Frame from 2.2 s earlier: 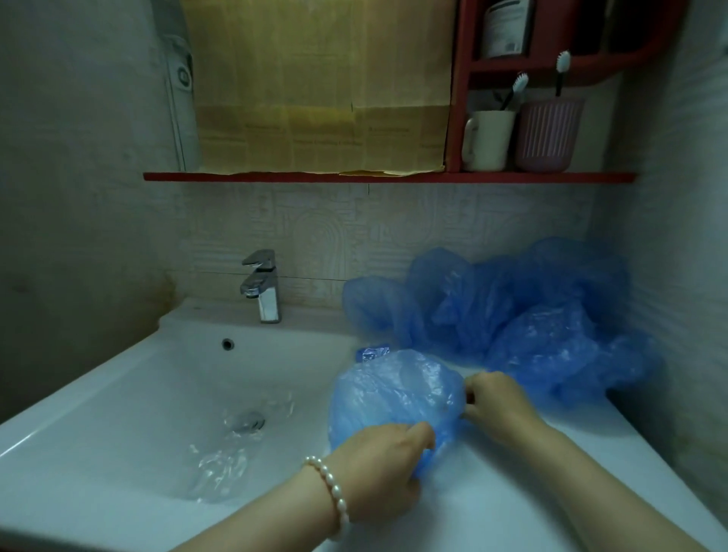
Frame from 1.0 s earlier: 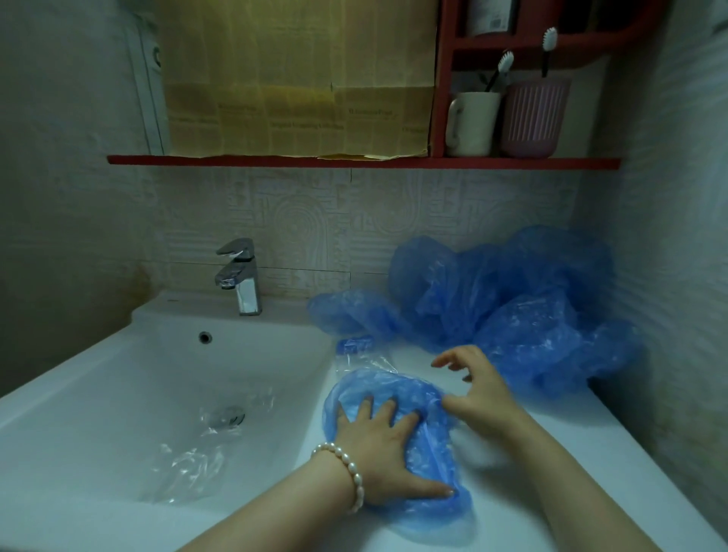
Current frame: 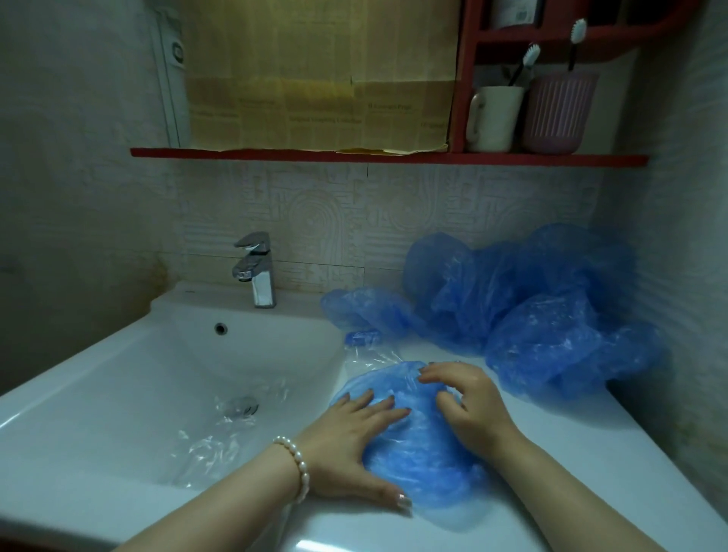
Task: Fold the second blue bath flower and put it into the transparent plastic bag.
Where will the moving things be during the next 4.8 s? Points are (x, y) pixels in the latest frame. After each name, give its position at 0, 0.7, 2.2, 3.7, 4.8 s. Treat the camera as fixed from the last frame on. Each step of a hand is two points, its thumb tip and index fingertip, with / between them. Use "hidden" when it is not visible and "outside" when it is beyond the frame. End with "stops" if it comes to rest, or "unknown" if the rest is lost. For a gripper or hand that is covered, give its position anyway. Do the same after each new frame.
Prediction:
blue plastic shower cap: (412, 442) (411, 419) (406, 420) (400, 418) (408, 428)
left hand: (407, 500)/(411, 402) (400, 457)/(391, 405) (369, 391)/(354, 393) (388, 410)/(357, 429) (376, 424)/(395, 430)
right hand: (441, 394)/(413, 379) (426, 402)/(420, 426) (460, 388)/(463, 390) (423, 409)/(455, 424) (438, 418)/(435, 418)

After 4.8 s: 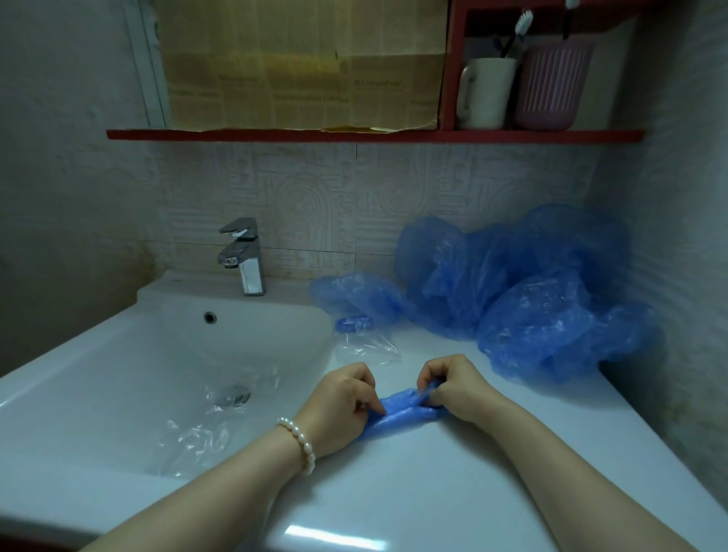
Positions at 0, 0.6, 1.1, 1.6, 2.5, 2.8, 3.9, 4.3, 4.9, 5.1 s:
blue plastic shower cap: (398, 413) (397, 429) (425, 438) (440, 390) (439, 387) (437, 383) (436, 378) stops
left hand: (365, 410)/(384, 415) (386, 430)/(398, 444) (438, 443)/(436, 396) (449, 404)/(443, 362) (438, 417)/(441, 416) (447, 434)/(434, 424) (446, 410)/(440, 413) (444, 406)/(442, 411) (441, 407)/(426, 410) (448, 410)/(440, 408)
right hand: (429, 403)/(425, 403) (444, 387)/(409, 388) (449, 384)/(426, 383) (468, 428)/(458, 420) (445, 411)/(448, 423) (446, 413)/(444, 409) (443, 409)/(451, 414) (443, 414)/(446, 408) (440, 413)/(448, 401) (442, 398)/(449, 408)

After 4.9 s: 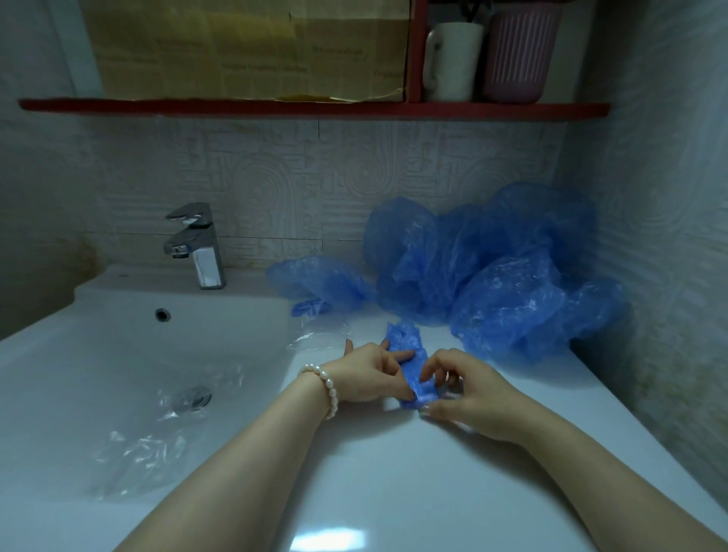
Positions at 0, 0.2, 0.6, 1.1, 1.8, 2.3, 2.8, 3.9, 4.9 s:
blue plastic shower cap: (413, 366) (411, 364) (410, 364) (395, 386) (351, 382) (353, 383) (356, 384) (358, 385) (363, 393)
left hand: (414, 397)/(399, 401) (422, 399)/(414, 398) (413, 389)/(401, 395) (404, 429)/(398, 396) (371, 418)/(347, 420) (358, 400)/(350, 407) (351, 402)/(350, 411) (361, 405)/(359, 416) (365, 411)/(369, 412)
right hand: (414, 404)/(421, 390) (415, 387)/(422, 397) (415, 398)/(424, 398) (393, 410)/(411, 423) (360, 397)/(372, 416) (365, 408)/(376, 417) (364, 413)/(369, 413) (358, 417)/(369, 414) (366, 432)/(375, 418)

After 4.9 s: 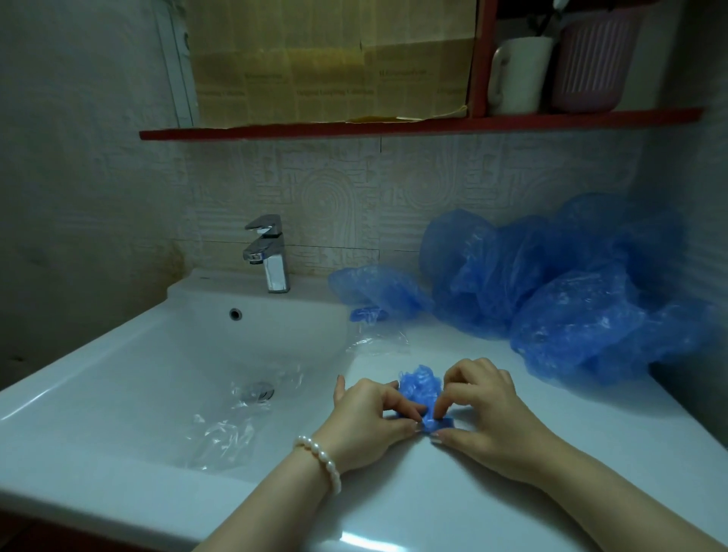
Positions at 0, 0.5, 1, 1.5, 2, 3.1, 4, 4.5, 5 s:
blue plastic shower cap: (422, 398) (418, 401) (421, 401) (418, 404) (413, 410) (405, 405) (408, 367) (405, 358) (434, 365)
left hand: (423, 416)/(427, 418) (441, 432)/(433, 411) (431, 423)/(425, 413) (429, 417)/(415, 407) (431, 414)/(408, 406) (413, 410)/(403, 408) (426, 373)/(424, 378) (412, 378)/(409, 384) (376, 343)/(366, 321)
right hand: (425, 436)/(434, 425) (419, 400)/(422, 416) (423, 398)/(437, 417) (420, 398)/(427, 409) (414, 399)/(418, 406) (411, 398)/(416, 400) (404, 364)/(398, 364) (395, 366)/(407, 373) (430, 361)/(444, 364)

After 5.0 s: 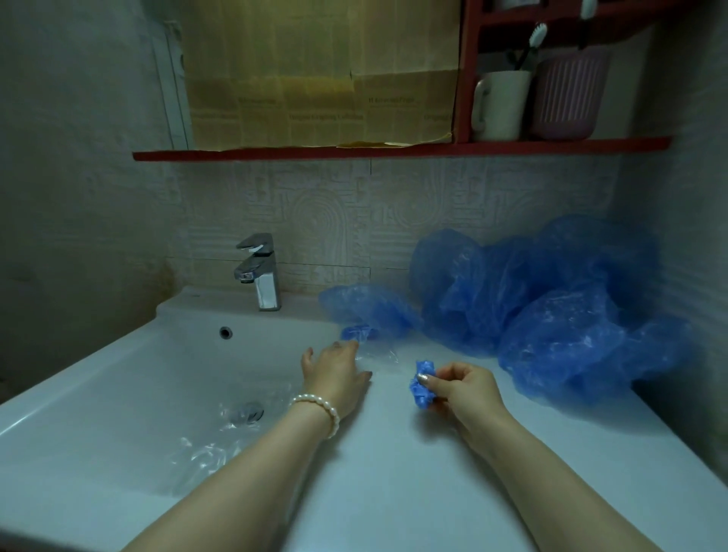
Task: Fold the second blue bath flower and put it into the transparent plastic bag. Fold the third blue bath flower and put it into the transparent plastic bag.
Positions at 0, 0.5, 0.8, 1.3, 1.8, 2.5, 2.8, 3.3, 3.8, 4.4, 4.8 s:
blue plastic shower cap: (423, 385) (408, 404) (418, 394) (431, 372) (426, 368) (403, 380) (390, 379) (403, 383) (403, 374) (404, 362) (404, 362)
small transparent plastic bag: (369, 351) (383, 364) (402, 369) (404, 367) (415, 371) (398, 379) (399, 384) (417, 379) (434, 374) (414, 372) (414, 372)
left hand: (366, 363)/(357, 340) (388, 380)/(390, 382) (403, 381)/(404, 392) (432, 407)/(427, 389) (379, 347)/(365, 334) (408, 384)/(404, 376) (407, 387)/(403, 373) (389, 356)/(377, 337) (426, 366)/(422, 369) (371, 311)/(379, 290) (366, 336)/(374, 323)
right hand: (420, 381)/(433, 383) (399, 398)/(408, 396) (412, 381)/(419, 381) (431, 359)/(436, 359) (423, 353)/(427, 356) (403, 369)/(416, 377) (407, 363)/(416, 387) (444, 383)/(441, 370) (473, 363)/(461, 355) (463, 356)/(453, 347) (439, 375)/(435, 380)

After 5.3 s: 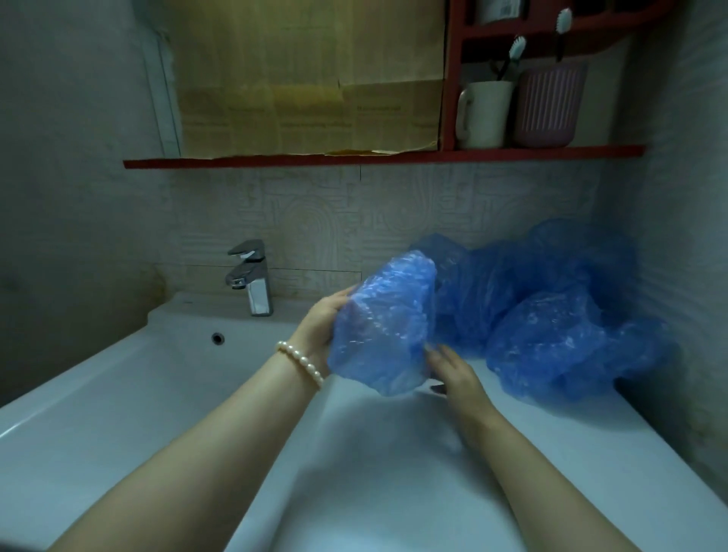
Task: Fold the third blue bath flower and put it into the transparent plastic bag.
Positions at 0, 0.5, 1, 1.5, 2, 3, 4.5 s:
blue plastic shower cap: (384, 324) (404, 383) (384, 409) (347, 430) (304, 336) (387, 397) (380, 435)
left hand: (377, 297)/(391, 293) (360, 326)/(357, 303) (364, 322)/(371, 319) (312, 356)/(302, 353) (262, 261)/(271, 259) (322, 474)/(355, 442) (438, 483)/(442, 415)
right hand: (418, 340)/(409, 338) (429, 384)/(411, 363) (433, 386)/(421, 362) (413, 354)/(413, 359) (403, 285)/(399, 289) (480, 407)/(471, 396) (458, 407)/(456, 410)

